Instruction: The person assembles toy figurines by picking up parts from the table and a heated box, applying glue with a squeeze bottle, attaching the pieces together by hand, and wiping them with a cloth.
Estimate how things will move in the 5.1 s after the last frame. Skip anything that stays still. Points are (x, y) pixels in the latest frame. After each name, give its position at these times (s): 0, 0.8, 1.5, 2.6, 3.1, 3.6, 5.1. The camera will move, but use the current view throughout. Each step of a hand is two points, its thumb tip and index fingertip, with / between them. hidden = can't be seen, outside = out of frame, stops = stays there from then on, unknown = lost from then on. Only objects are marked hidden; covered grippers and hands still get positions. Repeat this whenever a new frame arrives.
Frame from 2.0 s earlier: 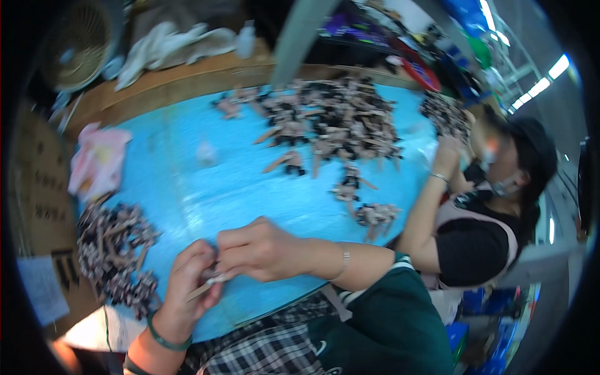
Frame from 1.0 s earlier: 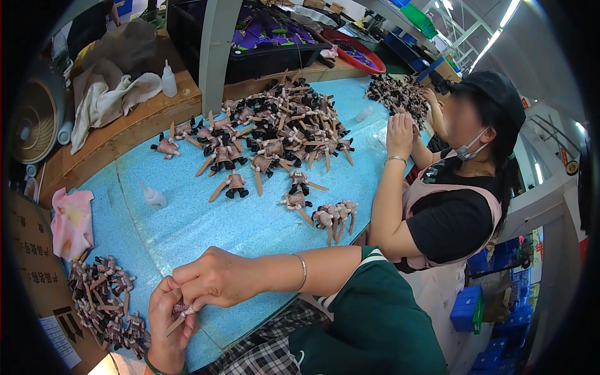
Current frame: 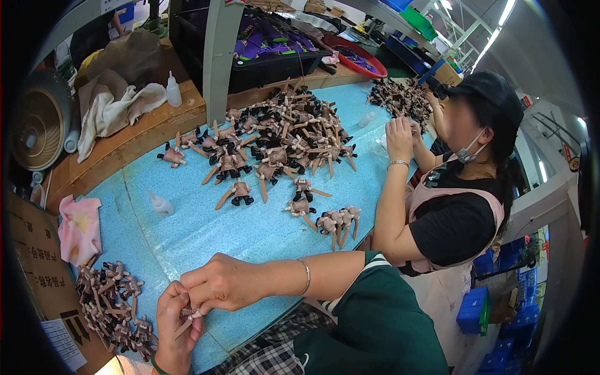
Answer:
grey and black toy figurine with tan sword: (190, 314) (194, 312) (202, 307) (200, 293) (171, 262) (167, 279) (176, 284)
pink and white cloth: (80, 229) (80, 229) (80, 229) (80, 229) (76, 229) (64, 322) (206, 311)
left hand: (181, 293)/(185, 297) (189, 290)/(195, 298) (194, 289)/(199, 295) (188, 280)/(196, 284) (162, 261)/(173, 260) (166, 270)/(174, 265) (176, 283)/(173, 280)
right hand: (202, 317)/(203, 305) (208, 309)/(205, 304) (212, 306)/(207, 300) (209, 289)/(201, 284) (107, 229)/(95, 231) (50, 279)/(49, 238) (200, 270)/(183, 267)

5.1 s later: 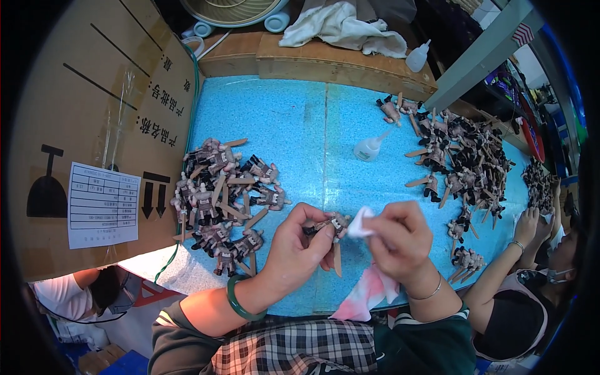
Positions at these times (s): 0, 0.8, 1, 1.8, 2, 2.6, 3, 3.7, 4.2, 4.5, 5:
grey and black toy figurine with tan sword: (330, 227) (325, 228) (326, 226) (326, 230) (327, 227) (334, 233) (329, 243) (315, 206) (313, 224) (323, 233) (333, 247)
pink and white cloth: (369, 277) (365, 282) (368, 264) (367, 282) (368, 266) (374, 259) (365, 279) (440, 149) (248, 112) stops
left hand: (333, 227)/(327, 220) (330, 229)/(326, 222) (328, 226)/(324, 221) (331, 231)/(326, 223) (330, 230)/(325, 222) (337, 239)/(326, 227) (343, 246)/(334, 233) (307, 203)/(315, 199) (299, 206)/(314, 213) (311, 210)/(327, 222) (327, 224)/(337, 244)
right hand: (369, 231)/(367, 221) (349, 247)/(345, 234) (367, 235)/(368, 221) (347, 249)/(346, 237) (362, 238)/(364, 228) (378, 222)/(379, 208) (354, 245)/(351, 229) unknown

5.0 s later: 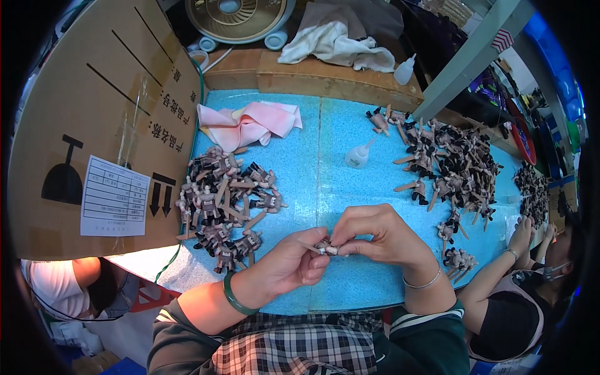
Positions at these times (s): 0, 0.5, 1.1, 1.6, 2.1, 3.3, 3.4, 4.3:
grey and black toy figurine with tan sword: (325, 247) (328, 256) (324, 245) (330, 226) (333, 243) (316, 228) (319, 228) (358, 201)
left hand: (320, 225)/(330, 244) (327, 236)/(330, 255) (303, 218)/(331, 235) (319, 232)/(321, 216) (323, 239)/(326, 231) (302, 220)/(312, 227) (305, 223)/(313, 225) (307, 237)/(321, 203)
right hand: (341, 255)/(337, 245) (339, 260)/(343, 253) (333, 255)/(329, 232) (333, 240)/(335, 217) (345, 242)/(336, 232) (337, 237)/(341, 214) (332, 240)/(336, 213) (367, 206)/(359, 179)

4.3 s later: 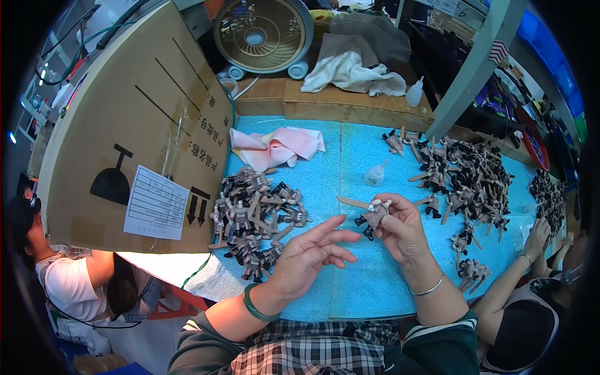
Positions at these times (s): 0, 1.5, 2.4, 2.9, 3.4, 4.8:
translucent glue squeeze bottle: (375, 175) (386, 171) (397, 182) (414, 199) (413, 234) (396, 257)
grey and black toy figurine with tan sword: hidden hidden (368, 194) (364, 214) (349, 220) (332, 229)
left hand: (329, 247)/(343, 217) (341, 189)/(346, 173) (365, 208)/(368, 192) (363, 222)/(367, 204) (349, 233)/(353, 212) (343, 234)/(334, 219)
right hand: (383, 219)/(376, 195) (380, 178)/(384, 163) (395, 193)/(399, 169) (414, 202)/(411, 181) (399, 245)/(410, 224) (388, 270)/(403, 255)

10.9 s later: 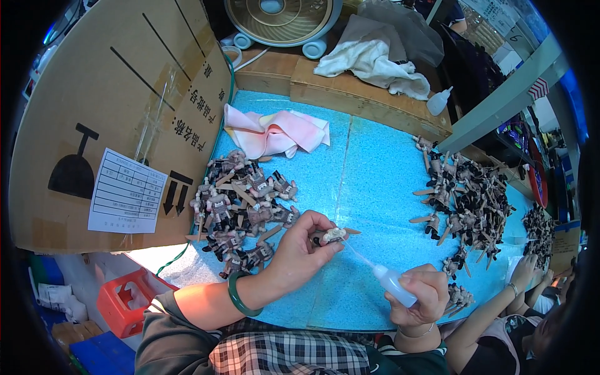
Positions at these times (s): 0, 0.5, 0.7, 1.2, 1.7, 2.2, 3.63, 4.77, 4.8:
translucent glue squeeze bottle: (395, 285) (393, 282) (391, 285) (387, 285) (390, 285) (394, 284) (399, 166) hidden hidden
grey and black toy figurine with tan sword: (329, 236) (329, 237) (329, 235) (331, 237) (329, 236) (329, 236) (330, 263) (144, 317) (144, 317)
left hand: (339, 247)/(332, 230) (340, 247)/(333, 230) (338, 246)/(333, 229) (337, 249)/(334, 232) (337, 247)/(333, 231) (337, 247)/(332, 230) (339, 272)/(331, 253) (151, 315)/(140, 312) (151, 316)/(141, 313)
right hand: (379, 289)/(400, 280) (379, 287)/(401, 276) (377, 288)/(399, 279) (375, 291)/(395, 279) (377, 287)/(396, 277) (381, 288)/(403, 277) (389, 172)/(396, 154) (169, 120)/(177, 120) (177, 121)/(183, 120)

